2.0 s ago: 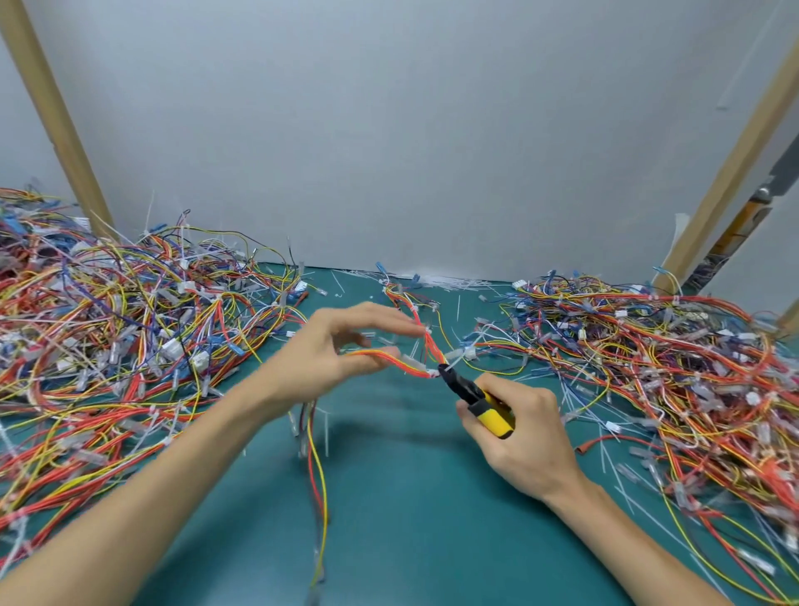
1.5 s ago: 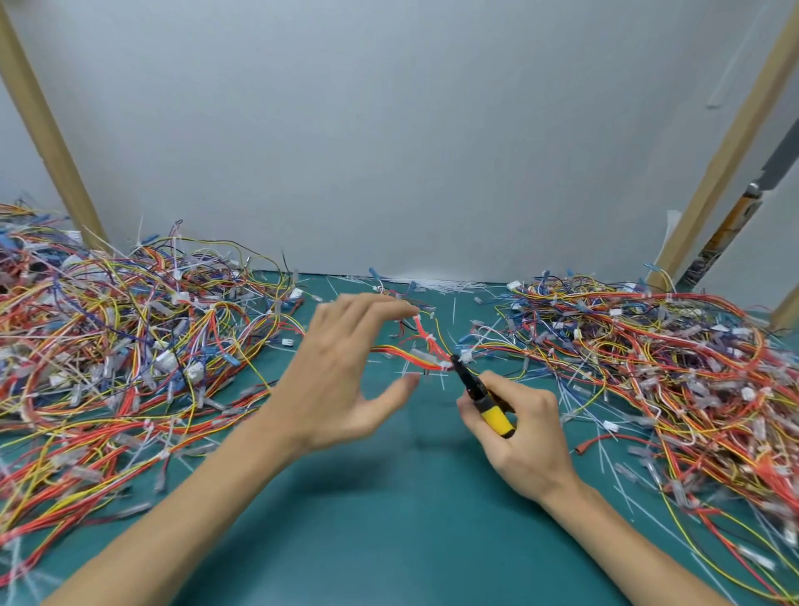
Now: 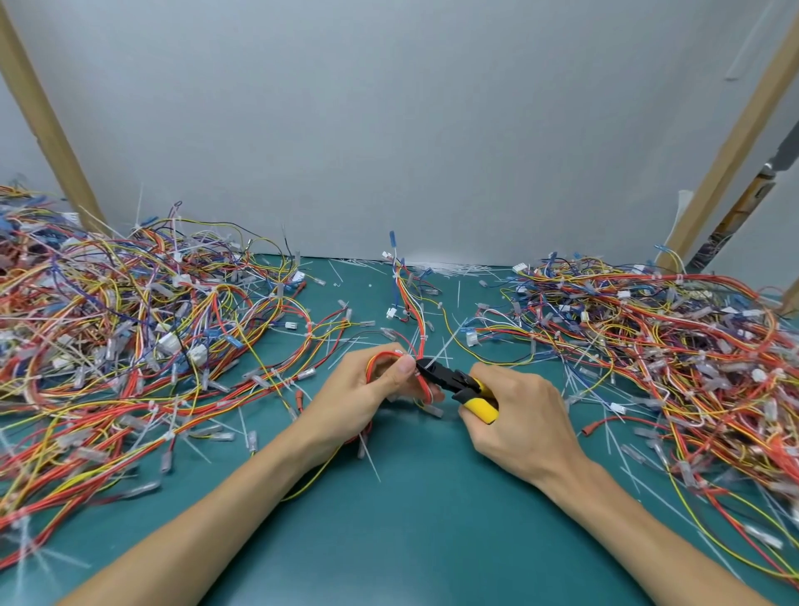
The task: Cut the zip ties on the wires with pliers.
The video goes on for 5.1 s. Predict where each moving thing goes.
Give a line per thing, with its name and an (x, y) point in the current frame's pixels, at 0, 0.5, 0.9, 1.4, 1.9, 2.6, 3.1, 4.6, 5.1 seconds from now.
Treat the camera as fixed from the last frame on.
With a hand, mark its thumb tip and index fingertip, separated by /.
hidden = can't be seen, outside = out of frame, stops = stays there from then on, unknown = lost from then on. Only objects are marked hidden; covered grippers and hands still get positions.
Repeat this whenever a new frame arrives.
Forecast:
yellow and black cutting pliers: (469, 394) (521, 346) (543, 344) (538, 343) (511, 339) (485, 352) (491, 350) (445, 387) (444, 395)
red and yellow wire harness: (417, 356) (437, 354) (471, 344) (505, 357) (486, 377) (474, 400) (384, 334) (382, 323) (397, 330)
left hand: (417, 355)/(418, 382) (432, 360)/(433, 387) (435, 339)/(427, 370) (404, 376)/(430, 368) (475, 436)/(464, 447) (482, 435)/(488, 462) (391, 376)/(396, 371) (381, 367)/(382, 362) (397, 388)/(386, 381)
right hand: (465, 408)/(482, 404) (502, 358)/(523, 366) (506, 354)/(524, 333) (504, 351)/(522, 339) (483, 362)/(496, 334) (462, 361)/(472, 336) (500, 334)/(471, 343) (437, 400)/(439, 354) (435, 407)/(431, 362)

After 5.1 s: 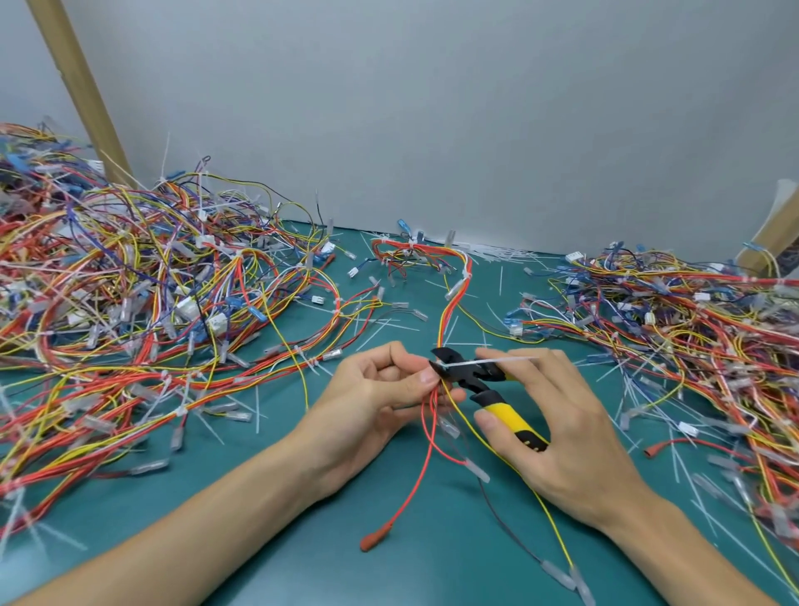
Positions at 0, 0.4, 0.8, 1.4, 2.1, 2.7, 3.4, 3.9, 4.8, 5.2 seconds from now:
left hand: (439, 386)/(428, 378) (442, 390)/(431, 379) (447, 392)/(427, 380) (441, 386)/(430, 375) (452, 382)/(462, 372) (446, 391)/(445, 370) (443, 383)/(445, 367) (436, 380)/(441, 364) (438, 377)/(441, 361) (438, 375)/(436, 358)
right hand: (480, 412)/(478, 358) (484, 411)/(486, 370) (481, 414)/(482, 370) (480, 417)/(483, 384) (480, 415)/(486, 390) (476, 412)/(485, 380) (483, 410)/(488, 373) stops

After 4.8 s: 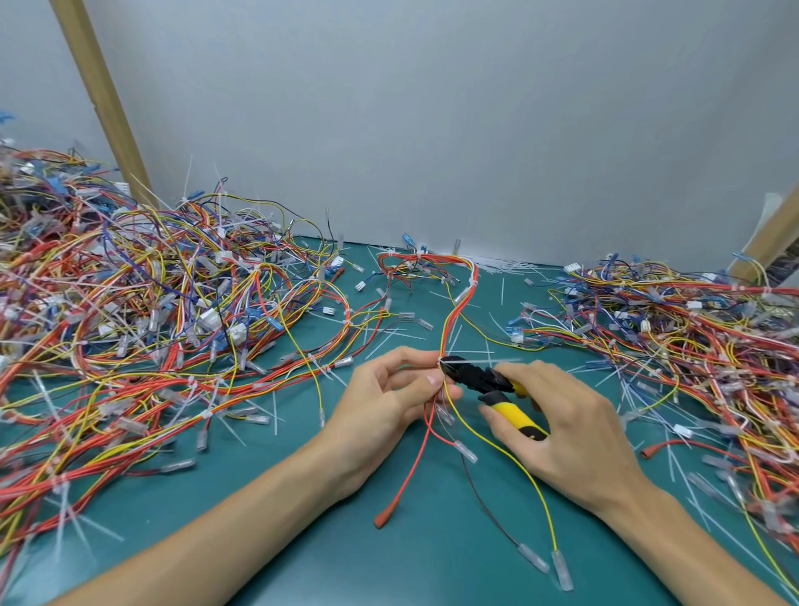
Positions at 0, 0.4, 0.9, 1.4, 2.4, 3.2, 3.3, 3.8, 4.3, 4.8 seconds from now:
red and yellow wire harness: (449, 321) (448, 321) (429, 324) (395, 338) (420, 336) (418, 333) (417, 334) (427, 334) stops
left hand: (443, 381)/(446, 366) (443, 379)/(441, 364) (443, 381)/(430, 371) (440, 391)/(421, 390) (450, 385)/(444, 392) stops
right hand: (486, 411)/(493, 377) (487, 412)/(493, 379) (487, 417)/(485, 385) (485, 425)/(477, 388) (495, 404)/(494, 384) (482, 407)/(486, 385) (484, 405)/(489, 393) (485, 407)/(486, 383) (477, 413)/(481, 386) (480, 412)/(489, 392)

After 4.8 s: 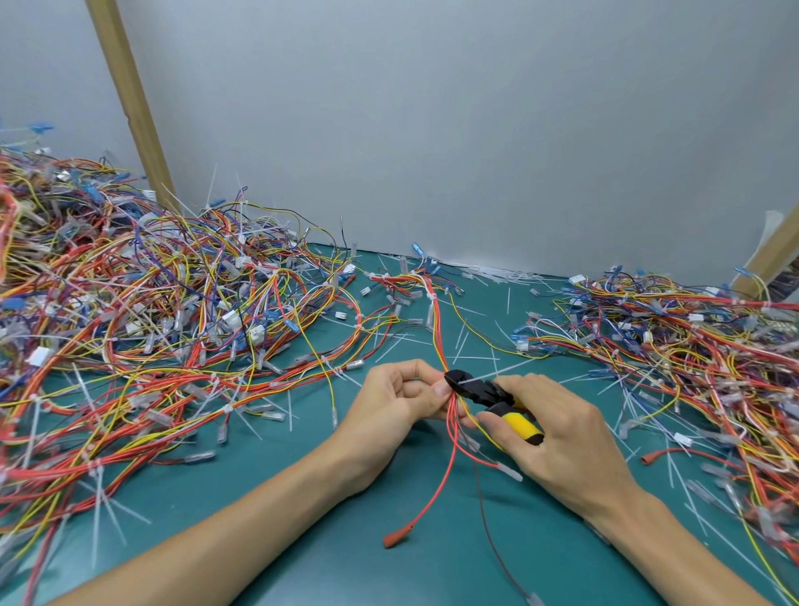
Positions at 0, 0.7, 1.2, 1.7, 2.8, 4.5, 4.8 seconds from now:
yellow and black cutting pliers: (503, 409) (503, 406) (497, 402) (496, 401) (548, 416) stops
red and yellow wire harness: (438, 337) (430, 333) (425, 329) (423, 333) (416, 321) (513, 266) (488, 258)
left hand: (449, 386)/(447, 395) (449, 385)/(441, 395) (451, 378)/(439, 388) (444, 382)/(434, 395) (432, 361)/(446, 371) (430, 301)/(446, 310) (449, 172)/(473, 183)
right hand: (483, 412)/(492, 394) (483, 407)/(493, 416) (480, 411)/(484, 413) (481, 406)/(503, 415) (510, 378)/(507, 373) (503, 241)/(518, 190) (480, 266)/(488, 201)

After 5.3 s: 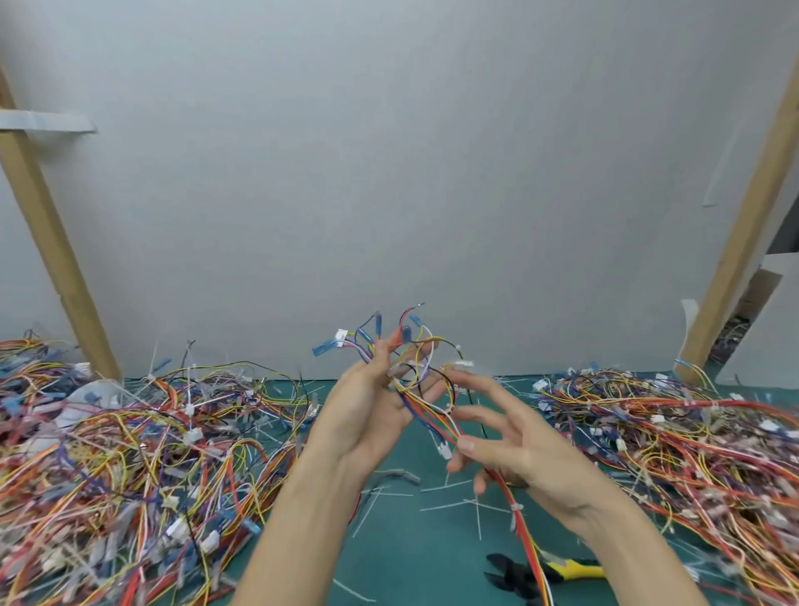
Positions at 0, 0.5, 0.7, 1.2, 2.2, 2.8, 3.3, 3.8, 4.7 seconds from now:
red and yellow wire harness: (462, 444) (456, 444) (461, 446) (465, 443) (467, 435) (474, 440) (477, 451) (488, 439) (487, 448)
left hand: (389, 337)/(419, 332) (371, 326)/(404, 319) (360, 320)/(396, 312) (360, 315)/(398, 308) (417, 347)/(423, 304) (445, 397)/(443, 320) (449, 405)/(452, 323) (448, 380)/(439, 351) (416, 380)/(438, 387)
right hand: (453, 445)/(447, 375) (454, 452)/(446, 440) (457, 469)/(444, 454) (464, 480)/(457, 472) (474, 472)/(471, 462) (477, 479)/(470, 466) (479, 492)/(455, 467) (491, 494)/(441, 422) (530, 349)/(448, 362)

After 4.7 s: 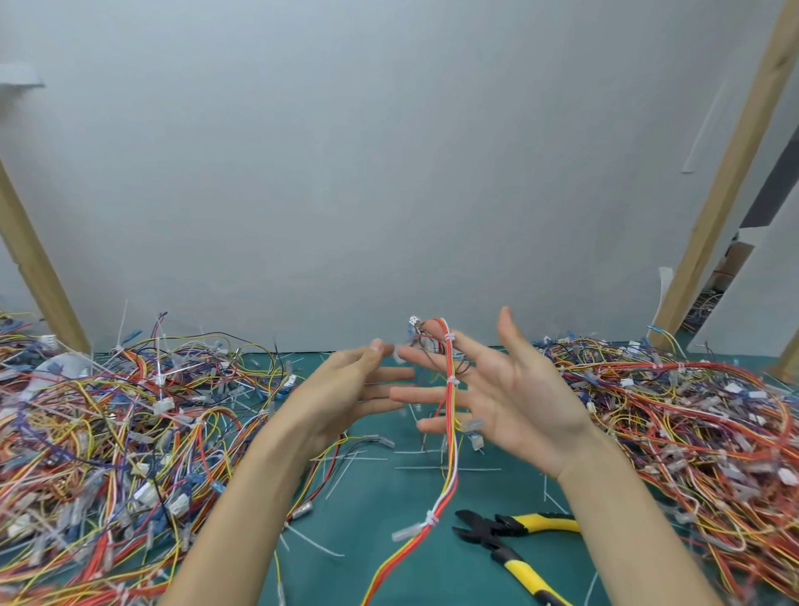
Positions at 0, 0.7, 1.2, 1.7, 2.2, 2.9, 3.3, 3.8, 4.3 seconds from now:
red and yellow wire harness: (451, 406) (475, 379) (482, 381) (525, 382) (538, 372) (551, 366) (585, 364) (510, 383) (460, 420)
left hand: (384, 343)/(407, 351) (409, 450)/(456, 434) (432, 515)/(487, 472) (434, 525)/(496, 499) (444, 405)/(477, 409) (477, 440)/(470, 440) (470, 387)/(485, 390) (359, 292)/(413, 304) (337, 317)/(383, 291)
right hand: (494, 308)/(414, 324) (464, 359)/(477, 292) (464, 365)/(463, 292) (500, 353)/(479, 298) (511, 342)/(489, 286) (530, 303)/(508, 263) (577, 286)/(546, 255) (488, 384)/(466, 389) (446, 452)/(442, 415)

